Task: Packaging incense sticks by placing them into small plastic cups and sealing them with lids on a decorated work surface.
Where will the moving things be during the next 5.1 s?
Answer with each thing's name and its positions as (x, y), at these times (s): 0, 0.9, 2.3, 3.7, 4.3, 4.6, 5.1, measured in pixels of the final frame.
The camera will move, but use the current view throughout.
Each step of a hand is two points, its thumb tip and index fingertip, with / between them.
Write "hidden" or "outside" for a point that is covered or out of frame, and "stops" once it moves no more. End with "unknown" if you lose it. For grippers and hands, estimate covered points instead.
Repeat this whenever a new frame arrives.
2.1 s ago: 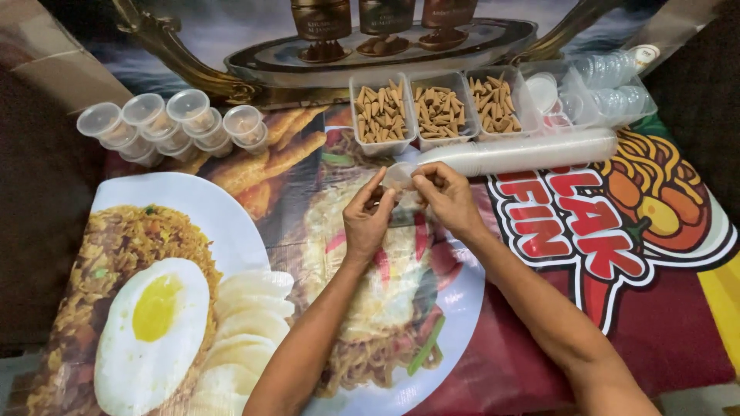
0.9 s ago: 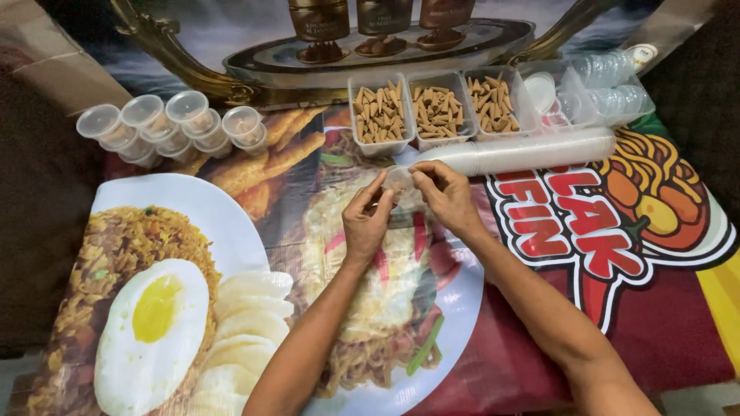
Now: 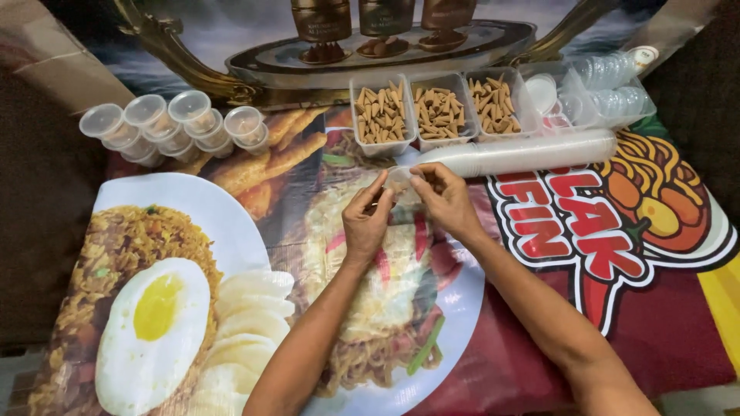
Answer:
clear round plastic lid: (400, 180) (398, 177) (399, 179) (429, 165) (411, 174) (401, 172) (409, 164)
small clear plastic cup with incense cones: (400, 188) (400, 188) (400, 188) (400, 188) (387, 172) (400, 177) (409, 170)
left hand: (390, 191)/(382, 170) (388, 191)/(378, 168) (389, 192)/(379, 169) (414, 214)/(373, 159) (404, 185)/(374, 154) (414, 192)/(391, 152) (404, 180)/(390, 152)
right hand: (414, 179)/(413, 170) (418, 176)/(413, 172) (415, 175)/(414, 166) (448, 159)/(443, 151) (422, 180)/(425, 174) (416, 180)/(422, 173) (415, 177)/(420, 153)

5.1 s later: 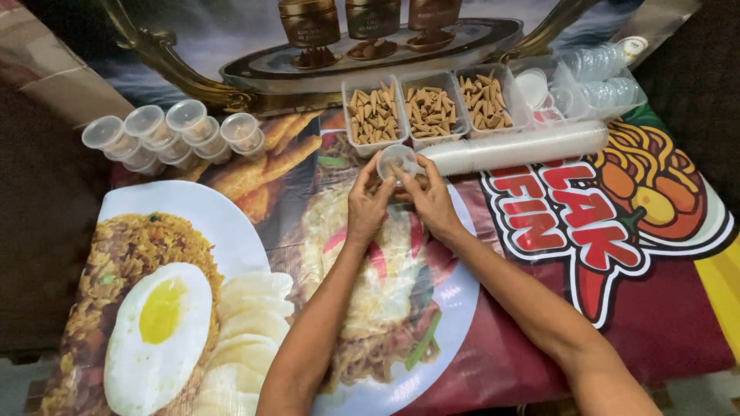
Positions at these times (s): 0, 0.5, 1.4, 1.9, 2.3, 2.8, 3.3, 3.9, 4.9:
clear round plastic lid: (397, 162) (382, 187) (393, 169) stops
small clear plastic cup with incense cones: (397, 168) (382, 192) (393, 173) stops
left hand: (393, 178)/(378, 151) (367, 166)/(385, 174) (386, 173)/(377, 156) stops
right hand: (403, 174)/(407, 151) (389, 189)/(381, 165) (395, 181)/(406, 159) (410, 172)/(411, 157) (402, 178)/(412, 159) (404, 172)/(412, 155) (393, 187)/(408, 161) stops

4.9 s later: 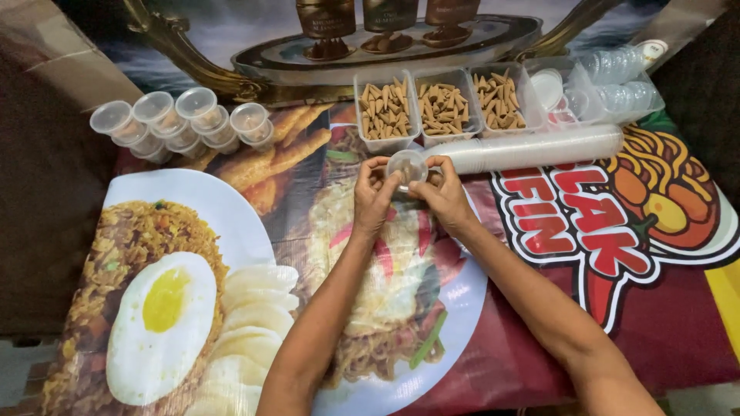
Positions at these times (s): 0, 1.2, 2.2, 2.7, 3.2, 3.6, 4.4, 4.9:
clear round plastic lid: (407, 169) (408, 162) (408, 167) (404, 167) (405, 165) (406, 174) (392, 181) (393, 181)
small clear plastic cup with incense cones: (407, 173) (408, 167) (408, 171) (404, 171) (405, 169) (405, 180) (392, 185) (393, 186)
left hand: (399, 171)/(388, 158) (398, 168)/(387, 155) (396, 170)/(384, 157) (397, 170)/(384, 156) (397, 169)/(383, 155) (407, 203)/(396, 150) (396, 209)/(380, 174) (395, 207)/(387, 183)
right hand: (409, 184)/(423, 162) (423, 165)/(425, 153) (416, 170)/(423, 159) (414, 172)/(421, 157) (410, 178)/(423, 159) (423, 166)/(417, 163) (391, 204)/(402, 170) (395, 205)/(401, 180)

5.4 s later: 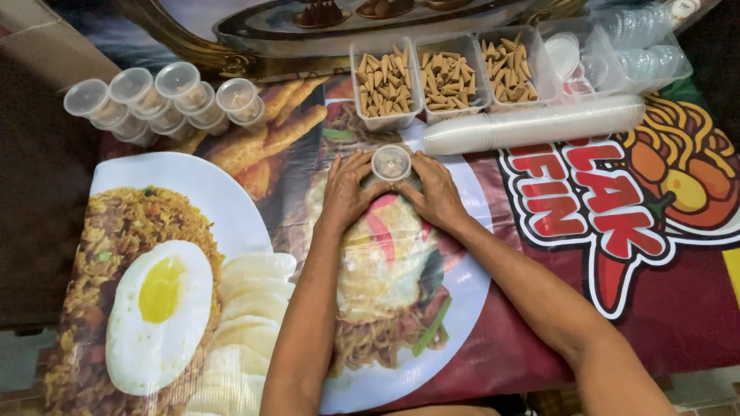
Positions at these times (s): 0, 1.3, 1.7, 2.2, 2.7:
clear round plastic lid: (391, 162) (235, 80) (229, 81) stops
small clear plastic cup with incense cones: (391, 166) (237, 89) (231, 88) stops
left hand: (394, 188)/(384, 164) (248, 113)/(227, 89) (241, 110)/(223, 93) (241, 109)/(220, 94) (242, 123)/(209, 108)
right hand: (395, 187)/(400, 159) (250, 102)/(246, 75) (243, 100)/(237, 76) (244, 101)/(236, 79) (257, 103)/(258, 70)

